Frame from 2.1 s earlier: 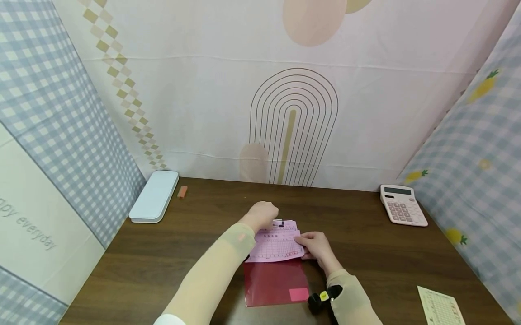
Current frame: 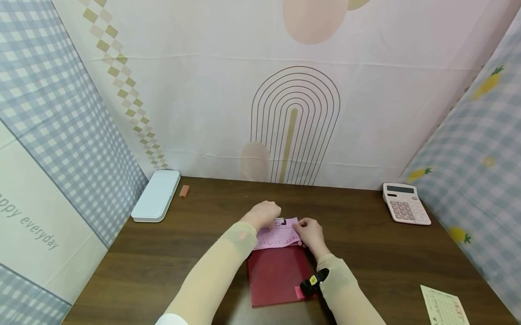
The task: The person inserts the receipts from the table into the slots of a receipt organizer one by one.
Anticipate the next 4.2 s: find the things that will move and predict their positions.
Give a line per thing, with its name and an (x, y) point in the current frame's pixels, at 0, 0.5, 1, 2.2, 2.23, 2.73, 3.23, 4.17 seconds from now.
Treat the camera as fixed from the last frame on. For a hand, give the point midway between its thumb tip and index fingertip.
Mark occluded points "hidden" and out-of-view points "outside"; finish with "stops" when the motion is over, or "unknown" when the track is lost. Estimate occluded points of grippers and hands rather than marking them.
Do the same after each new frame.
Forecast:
yellow receipt: (444, 308) (444, 308) (444, 308) (444, 308) (444, 308) (444, 308) (444, 308) (435, 312)
right hand: (296, 226) (297, 225) (302, 228) (357, 253) (359, 253) (392, 264) (419, 268) (429, 287)

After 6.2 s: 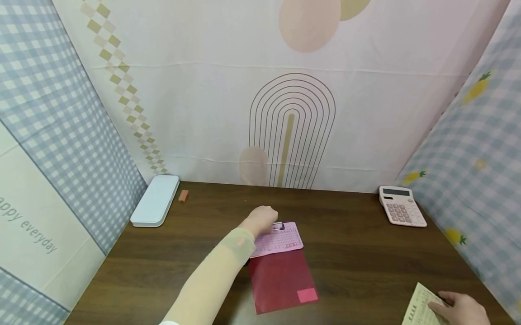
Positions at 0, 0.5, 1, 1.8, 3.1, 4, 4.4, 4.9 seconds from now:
yellow receipt: hidden hidden hidden (370, 277) (303, 259) (287, 254) (281, 250) (277, 246)

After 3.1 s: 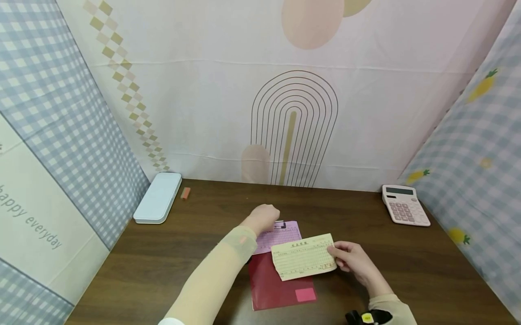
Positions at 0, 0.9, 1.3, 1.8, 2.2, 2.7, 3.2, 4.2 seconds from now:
yellow receipt: (304, 257) (289, 253) (283, 248) (279, 245) (277, 244) (278, 242) (278, 241) (276, 237)
right hand: (329, 248) (314, 246) (308, 243) (302, 239) (299, 237) (300, 235) (300, 234) (299, 230)

